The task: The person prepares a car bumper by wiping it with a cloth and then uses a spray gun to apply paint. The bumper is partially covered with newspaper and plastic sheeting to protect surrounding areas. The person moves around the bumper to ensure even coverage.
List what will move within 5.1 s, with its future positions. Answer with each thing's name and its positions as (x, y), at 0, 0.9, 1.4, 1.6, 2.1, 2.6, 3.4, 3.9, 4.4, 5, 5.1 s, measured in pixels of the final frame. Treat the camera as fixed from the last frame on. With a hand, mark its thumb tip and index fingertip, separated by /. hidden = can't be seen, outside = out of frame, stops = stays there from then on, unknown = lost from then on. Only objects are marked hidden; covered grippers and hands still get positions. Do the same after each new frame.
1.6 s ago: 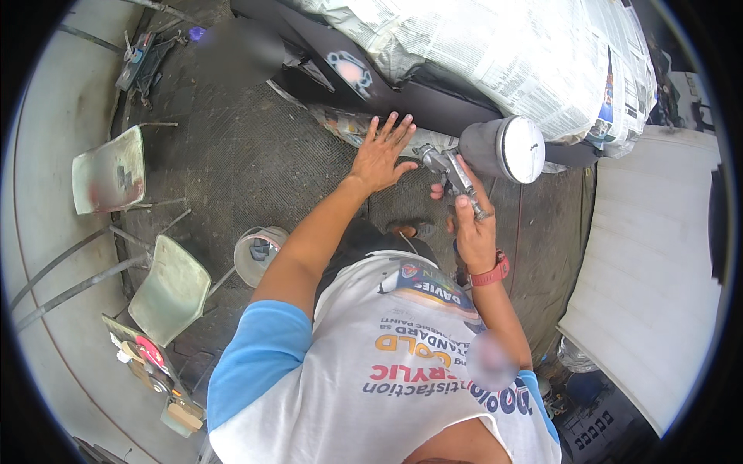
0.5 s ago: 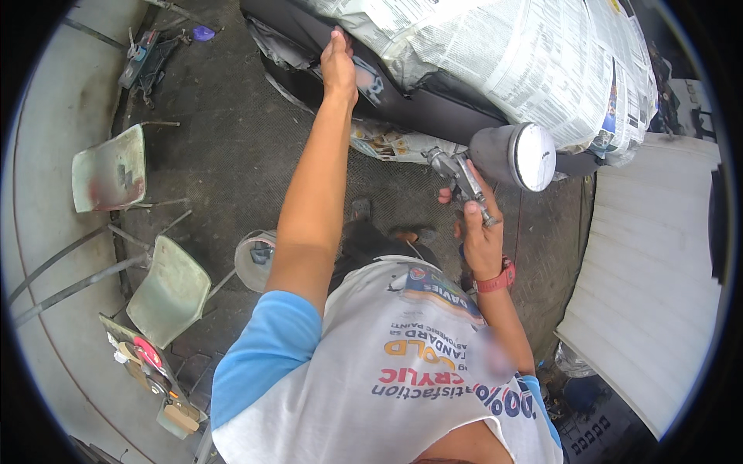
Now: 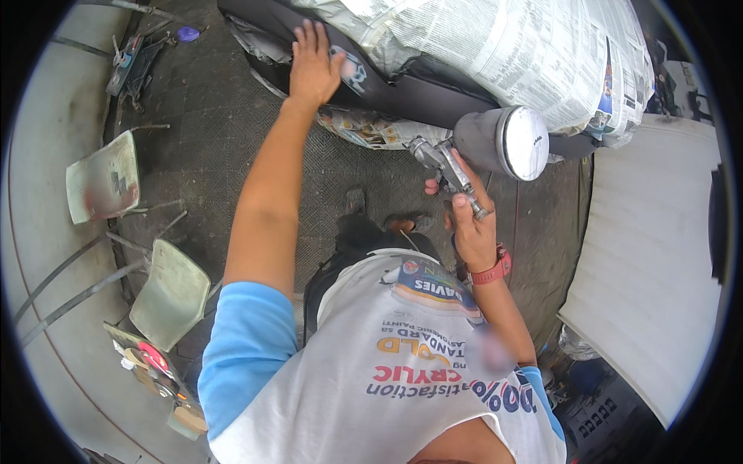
metal spray gun with grey paint cup: (457, 158) (513, 193) (540, 200) (536, 204) (542, 194) (544, 203) (533, 197) (489, 164) (429, 135) (414, 142) (415, 144)
left hand: (342, 50)/(318, 23) (445, 125)/(427, 88) (486, 145)/(485, 113) (385, 110)/(366, 84) (486, 113)/(477, 114) (469, 108)/(432, 101) (389, 99)/(396, 87) (427, 110)/(390, 92) (364, 83)/(338, 79) (310, 67)/(326, 76) (303, 64)/(322, 71)
right hand: (453, 190)/(451, 153) (509, 218)/(505, 186) (541, 222)/(535, 193) (537, 225)/(531, 197) (550, 221)/(540, 187) (551, 228)/(542, 197) (540, 222)/(529, 190) (497, 195)/(485, 159) (433, 164)/(432, 133) (407, 171)/(408, 142) (408, 173)/(409, 144)

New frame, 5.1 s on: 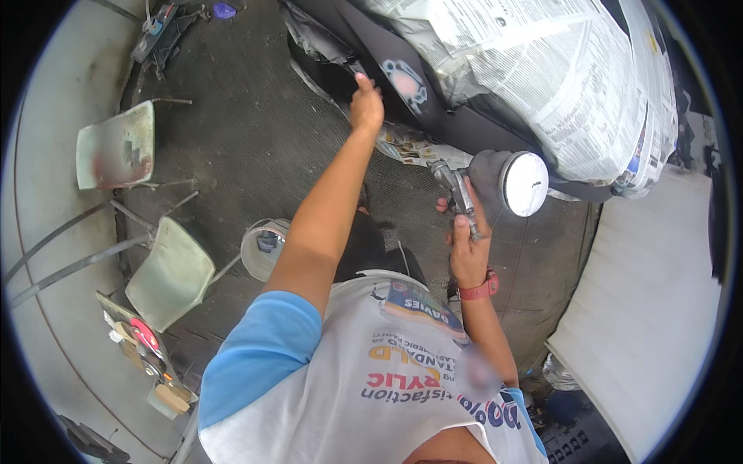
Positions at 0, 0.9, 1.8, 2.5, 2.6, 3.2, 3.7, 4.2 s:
metal spray gun with grey paint cup: (467, 183) (399, 155) (375, 168) (365, 159) (370, 150) (362, 159) (345, 148) (343, 154)
left hand: (359, 72)/(372, 83) (390, 149)/(383, 131) (369, 76)/(397, 79) (381, 70)/(421, 77) (379, 74)/(415, 75) (381, 130)/(405, 122) (347, 112)/(362, 85) (312, 105)/(342, 100)
right hand: (456, 211)/(460, 181) (374, 171)/(398, 159) (349, 173)/(374, 161) (355, 164)/(375, 149) (357, 152)/(379, 138) (350, 165)/(369, 152) (335, 155)/(353, 142) (332, 158)/(349, 146)

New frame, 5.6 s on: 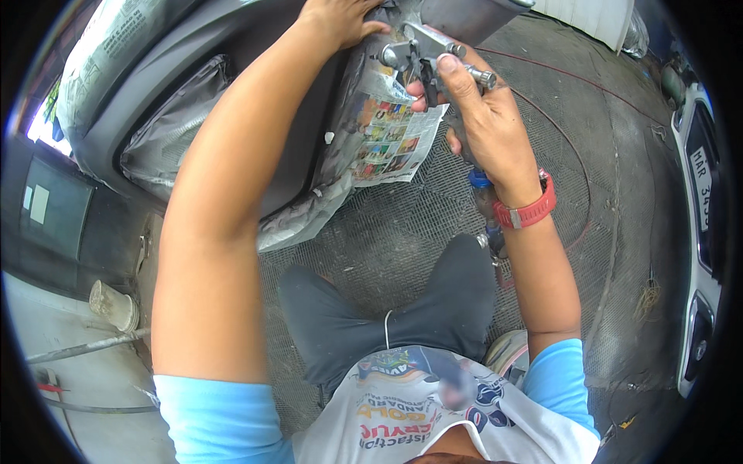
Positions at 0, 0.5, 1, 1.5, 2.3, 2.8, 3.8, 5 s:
metal spray gun with grey paint cup: (435, 49) (405, 85) (376, 167) (370, 188) (355, 183) (351, 152) (291, 195) (306, 197)
left hand: (376, 27)/outside (349, 124)/(346, 67) (322, 222)/(309, 181) (361, 183)/(342, 141) (352, 154)/(315, 116) (340, 168)/(285, 152) (233, 225)/(198, 226) (372, 169)/(333, 135)
right hand: (435, 57)/(413, 42) (413, 101)/(396, 81) (379, 190)/(365, 165) (383, 211)/(367, 175) (364, 207)/(353, 176) (362, 179)/(357, 139) (303, 222)/(298, 181) (322, 219)/(316, 185)

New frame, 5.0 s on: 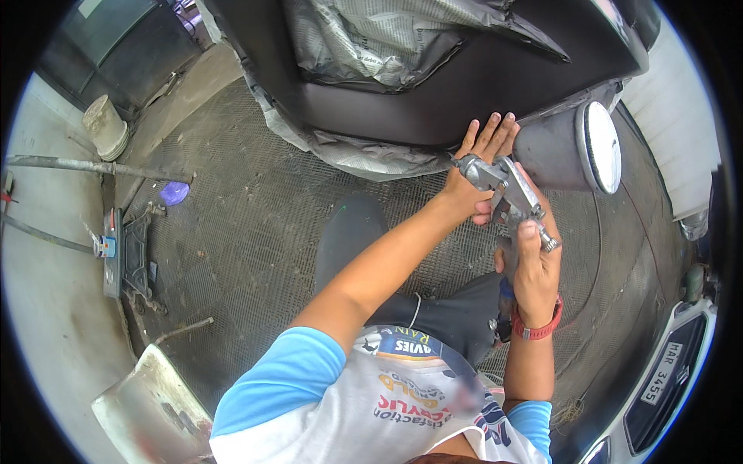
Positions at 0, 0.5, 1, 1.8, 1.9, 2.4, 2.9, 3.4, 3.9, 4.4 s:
metal spray gun with grey paint cup: (513, 177) (482, 163) (456, 146) (447, 4) outside outside outside outside outside outside
left hand: (507, 175)/(507, 125) (329, 110)/(289, 87) (355, 118)/(302, 96) (323, 17)/outside outside (285, 63)/(267, 52) outside outside outside (250, 13)/(234, 11)
right hand: (530, 215)/(518, 172) (489, 194)/(478, 151) (463, 179)/(454, 139) (493, 14)/(434, 19) outside unknown

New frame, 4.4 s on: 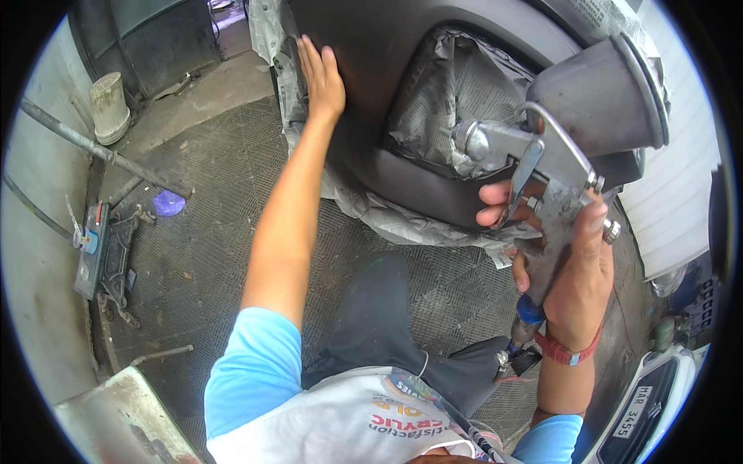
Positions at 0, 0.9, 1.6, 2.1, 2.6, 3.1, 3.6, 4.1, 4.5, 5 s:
metal spray gun with grey paint cup: (557, 154) (551, 217) (571, 218) (596, 219) (648, 238) (663, 272) (620, 290) (608, 284) (607, 281) (609, 287)
left hand: (327, 49)/(302, 37) (406, 185)/(367, 138) (376, 104)/(360, 66) (427, 3)/outside (541, 66)/(571, 70) (479, 23)/(496, 3) (516, 230)/(527, 191) (538, 188)/(562, 154) (551, 193)/(570, 154) (525, 205)/(553, 166)
right hand: (615, 190)/(535, 156) (584, 258)/(541, 202) (605, 253)/(561, 203) (627, 255)/(587, 199) (664, 272)/(632, 229) (672, 304)/(649, 266) (630, 315)/(612, 280) (614, 308)/(604, 271) (614, 306)/(603, 268) (613, 309)/(606, 274)

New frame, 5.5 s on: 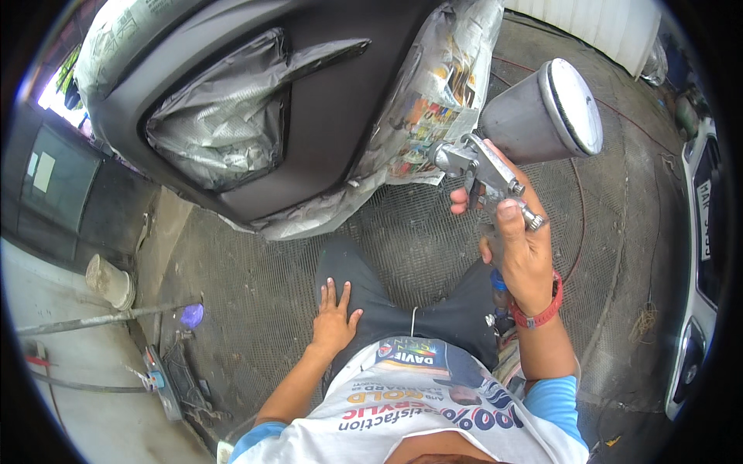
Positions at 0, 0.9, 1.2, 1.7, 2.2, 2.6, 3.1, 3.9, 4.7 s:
metal spray gun with grey paint cup: (490, 160) (448, 184) (442, 196) (438, 213) (439, 205) (424, 210) (421, 213) (428, 216) (421, 215)
left hand: (361, 310)/(348, 286) (470, 285)/(467, 282) (468, 285)/(467, 287) (464, 293)/(460, 293) (357, 302)/(353, 276) (359, 213)/(353, 172) (291, 238)/(284, 204) (338, 210)/(344, 176) (280, 221)/(252, 198)
right hand: (504, 195)/(487, 149) (461, 218)/(445, 176) (455, 224)/(439, 189) (445, 234)/(434, 206) (450, 229)/(439, 196) (434, 237)/(421, 199) (434, 235)/(420, 200) stops

